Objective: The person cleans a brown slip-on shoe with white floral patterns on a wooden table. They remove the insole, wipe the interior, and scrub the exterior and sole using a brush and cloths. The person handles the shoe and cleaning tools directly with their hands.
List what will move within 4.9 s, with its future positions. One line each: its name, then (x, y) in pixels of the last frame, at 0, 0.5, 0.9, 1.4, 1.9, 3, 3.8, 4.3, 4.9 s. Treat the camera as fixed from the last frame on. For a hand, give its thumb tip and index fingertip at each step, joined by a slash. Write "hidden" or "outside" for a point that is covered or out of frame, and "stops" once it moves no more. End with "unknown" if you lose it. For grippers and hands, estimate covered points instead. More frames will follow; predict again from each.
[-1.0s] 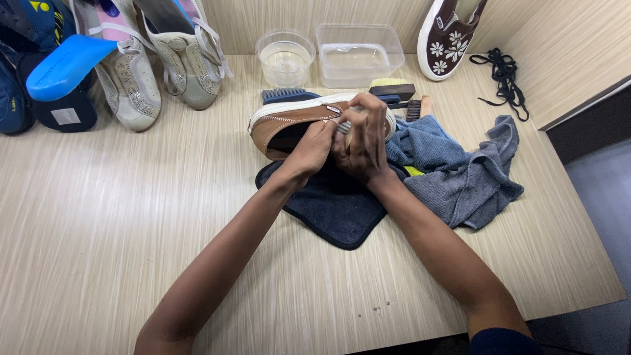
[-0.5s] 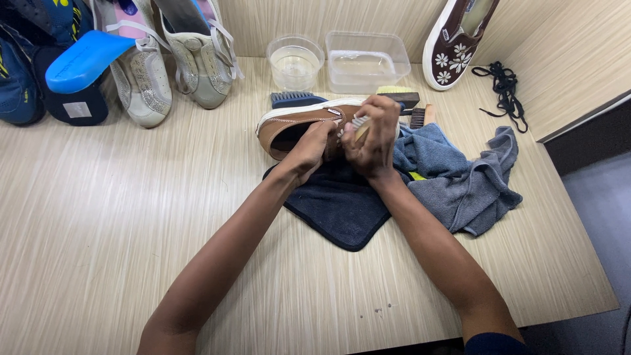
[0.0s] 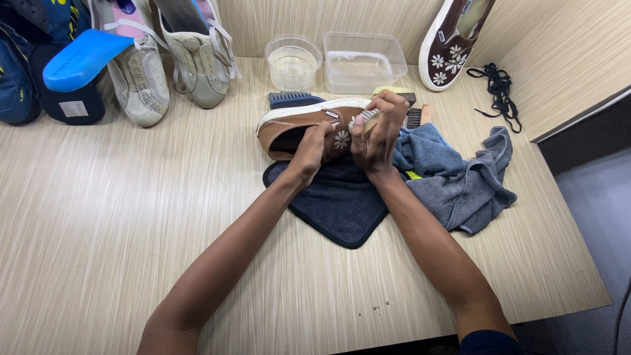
brown floral slip-on shoe: (323, 124) (326, 128) (330, 129) (329, 129) (331, 127) (332, 135) (321, 136) stops
wooden scrub brush with white bristles: (370, 117) (372, 121) (380, 116) (364, 135) (368, 129) (389, 115) (359, 133) (354, 131) (355, 112)
left hand: (338, 126)/(335, 136) (333, 132)/(340, 144) (334, 132)/(344, 147) (332, 136)/(343, 151) (334, 133)/(336, 138) (340, 131)/(352, 148) (334, 130)/(343, 143) (341, 121)/(337, 127) (329, 122)/(339, 126)
right hand: (360, 120)/(371, 115) (360, 120)/(371, 121) (370, 118)/(375, 116) (350, 139)/(362, 128) (334, 143)/(362, 112) (380, 116)/(384, 111) (352, 152)/(359, 123) (343, 163)/(350, 96) (360, 136)/(359, 94)

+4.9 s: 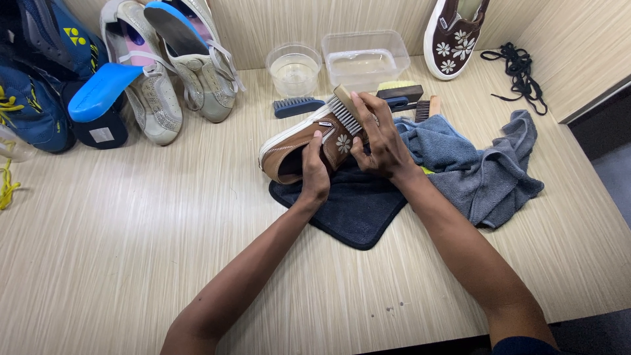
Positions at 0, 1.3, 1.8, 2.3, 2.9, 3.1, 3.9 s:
brown floral slip-on shoe: (318, 136) (321, 139) (331, 141) (331, 142) (326, 146) (322, 162) (334, 150)
wooden scrub brush with white bristles: (348, 111) (364, 120) (389, 114) (393, 111) (370, 119) (352, 132) (396, 116)
left hand: (324, 124)/(337, 127) (321, 150)/(337, 145) (338, 155)/(343, 153) (351, 167)/(348, 172) (358, 160)/(349, 155) (356, 161)/(351, 160) (341, 172)/(342, 166)
right hand: (357, 135)/(349, 94) (350, 132)/(360, 124) (377, 119)/(386, 117) (387, 114)/(394, 111) (360, 130)/(363, 118) (346, 148)/(343, 135) (393, 125)/(398, 113)

